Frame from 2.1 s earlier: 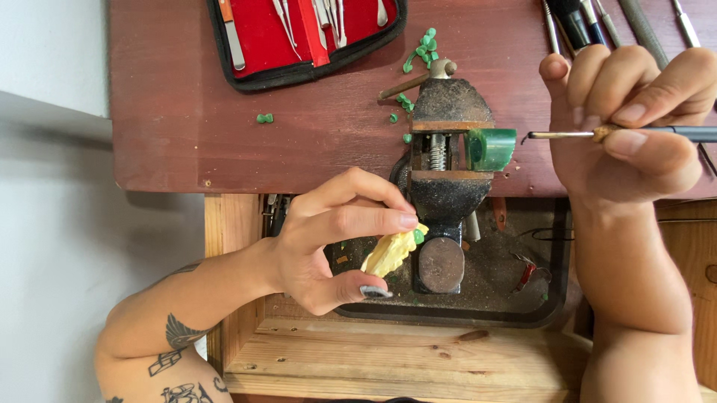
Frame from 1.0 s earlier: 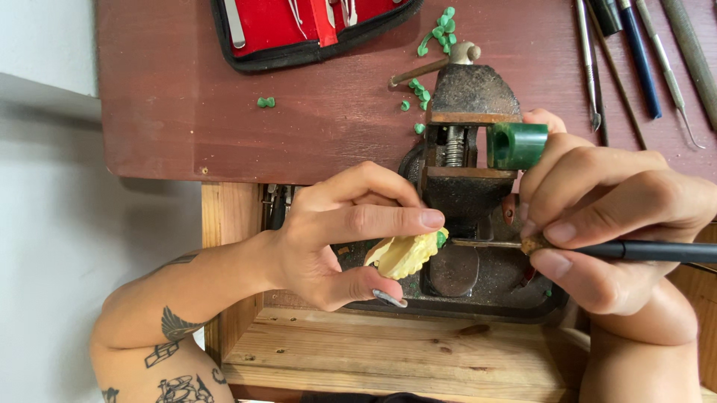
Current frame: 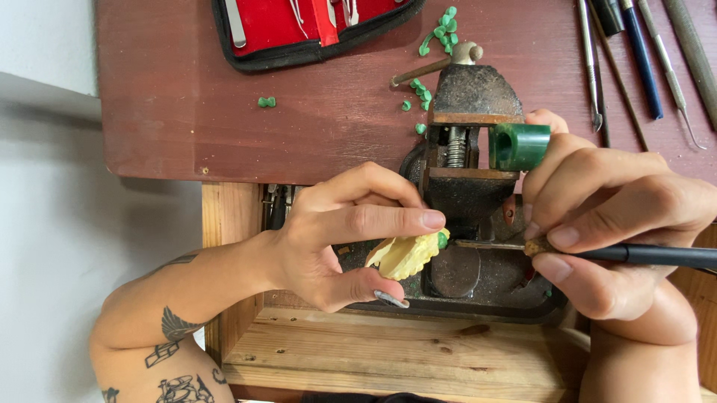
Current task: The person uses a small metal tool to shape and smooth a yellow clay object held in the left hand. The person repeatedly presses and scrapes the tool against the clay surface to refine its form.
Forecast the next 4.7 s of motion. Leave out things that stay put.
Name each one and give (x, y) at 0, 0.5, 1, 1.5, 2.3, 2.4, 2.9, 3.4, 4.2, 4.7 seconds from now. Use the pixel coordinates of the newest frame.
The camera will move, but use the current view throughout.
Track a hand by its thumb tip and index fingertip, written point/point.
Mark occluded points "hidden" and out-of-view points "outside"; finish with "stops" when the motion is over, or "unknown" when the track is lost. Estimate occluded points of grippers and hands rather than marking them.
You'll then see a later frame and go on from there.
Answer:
yellow dental model with green wax tooth: (409, 255) (411, 259) (422, 261) stops
left hand: (397, 291)/(430, 222) (402, 303)/(430, 227) (433, 311)/(418, 245) stops
right hand: (545, 258)/(574, 242) (544, 258)/(570, 241) (541, 256)/(564, 242) (533, 260)/(557, 247) (535, 254)/(562, 243) (534, 258)/(556, 244) (534, 254)/(559, 243) (541, 250)/(570, 240) (533, 255)/(559, 248) (542, 254)/(563, 245)

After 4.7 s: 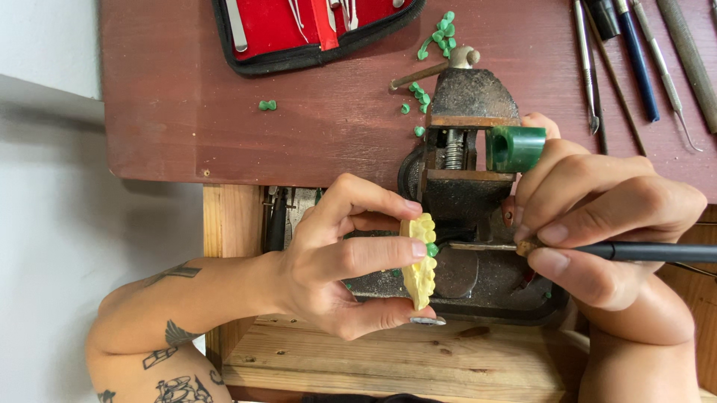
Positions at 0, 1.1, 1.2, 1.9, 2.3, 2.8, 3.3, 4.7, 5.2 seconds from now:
yellow dental model with green wax tooth: (420, 264) (420, 266) (420, 266) (420, 259) (425, 248) stops
metal-tipped sculpting pen with black handle: (528, 247) (525, 249) (527, 247) (647, 182) (644, 132) (633, 130) stops
left hand: (427, 314)/(416, 250) (430, 314)/(417, 251) (430, 316)/(417, 253) (425, 292)/(413, 245) (433, 291)/(421, 239) (436, 298)/(414, 228) (434, 292)/(409, 218) (435, 293)/(408, 212) (434, 295)/(414, 213)
right hand: (538, 255)/(558, 246) (529, 252)/(553, 248) (534, 255)/(555, 248) (670, 200)/(680, 176) (659, 146)/(683, 113) (642, 143)/(672, 112) stops

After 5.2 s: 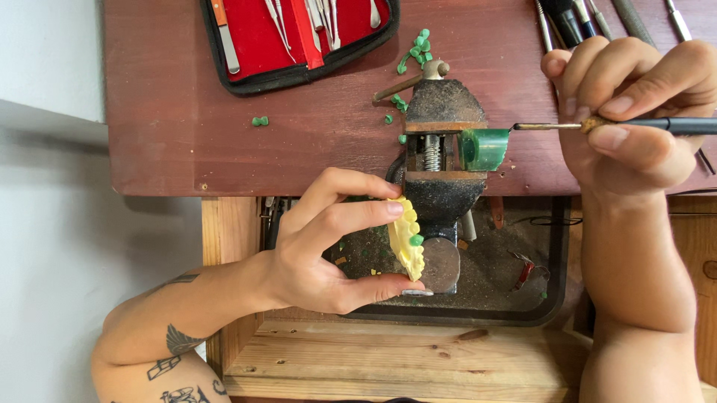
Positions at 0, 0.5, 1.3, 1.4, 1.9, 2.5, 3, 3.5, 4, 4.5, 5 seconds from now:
yellow dental model with green wax tooth: (406, 240) (405, 240) (406, 242) (406, 244) (407, 248) (406, 247) (406, 248) (406, 248) (396, 253) stops
metal-tipped sculpting pen with black handle: (595, 125) (595, 125) (503, 244) (506, 242) (501, 241) (496, 242) (498, 242) (504, 239) (504, 242) (493, 243) (496, 242)
left hand: (420, 289)/(395, 212) (417, 284)/(391, 212) (419, 287)/(399, 215) (421, 288)/(399, 218) (418, 294)/(401, 220) (419, 293)/(402, 219) (419, 293)/(401, 222) (416, 291)/(401, 220) (392, 291)/(403, 217) stops
right hand: (597, 140)/(629, 109) (600, 139)/(629, 109) (506, 252)/(531, 241) (513, 253)/(534, 238) (507, 249)/(528, 238) (499, 253)/(521, 243) (501, 250)/(526, 242) (508, 247)/(532, 235) (512, 249)/(528, 235) (500, 247)/(520, 239) (503, 246)/(522, 241)

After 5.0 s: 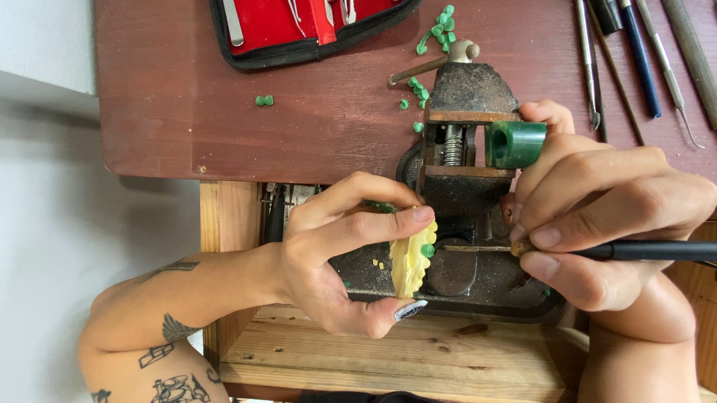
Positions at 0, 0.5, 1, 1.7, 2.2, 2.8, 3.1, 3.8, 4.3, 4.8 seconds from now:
yellow dental model with green wax tooth: (411, 255) (409, 255) (401, 252) (399, 244) stops
left hand: (403, 296)/(422, 214) (392, 292)/(427, 213) (373, 285)/(424, 211) (350, 272)/(429, 209) (355, 266)/(429, 208) (361, 265)/(431, 208) (361, 262)/(431, 208) (363, 263)/(429, 208) (363, 263)/(429, 208) (362, 270)/(430, 208)

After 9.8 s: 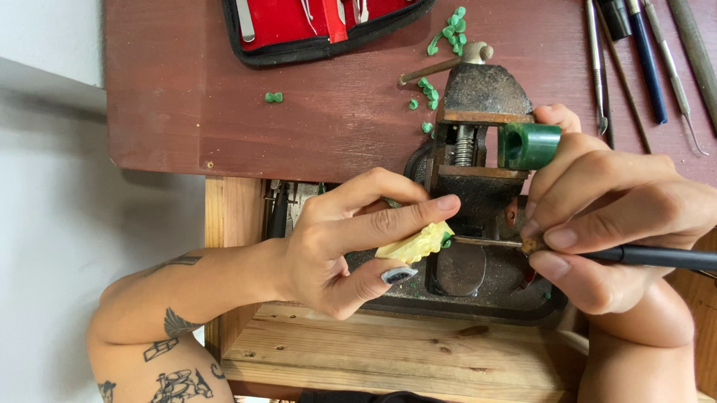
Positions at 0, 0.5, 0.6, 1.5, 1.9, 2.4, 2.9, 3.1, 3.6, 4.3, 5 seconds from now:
metal-tipped sculpting pen with black handle: (533, 245) (537, 245) (536, 244) (649, 144) (643, 142) (641, 141) (641, 142) (641, 142) (641, 143) (642, 141) (650, 165)
left hand: (383, 269)/(443, 204) (384, 270)/(443, 204) (384, 271)/(444, 204) (378, 247)/(435, 211) (388, 271)/(434, 217) (395, 272)/(434, 213) (390, 265)/(436, 213) (390, 264)/(436, 213) (390, 265)/(435, 215) (390, 266)/(435, 215) (381, 256)/(435, 224)
right hand: (534, 250)/(565, 247) (542, 253)/(572, 245) (542, 253)/(568, 245) (663, 160)/(691, 132) (653, 156)/(688, 128) (651, 153)/(680, 133) (654, 153)/(680, 132) (652, 154)/(682, 129) (654, 153)/(684, 129) (654, 154)/(684, 129) (661, 180)/(690, 155)

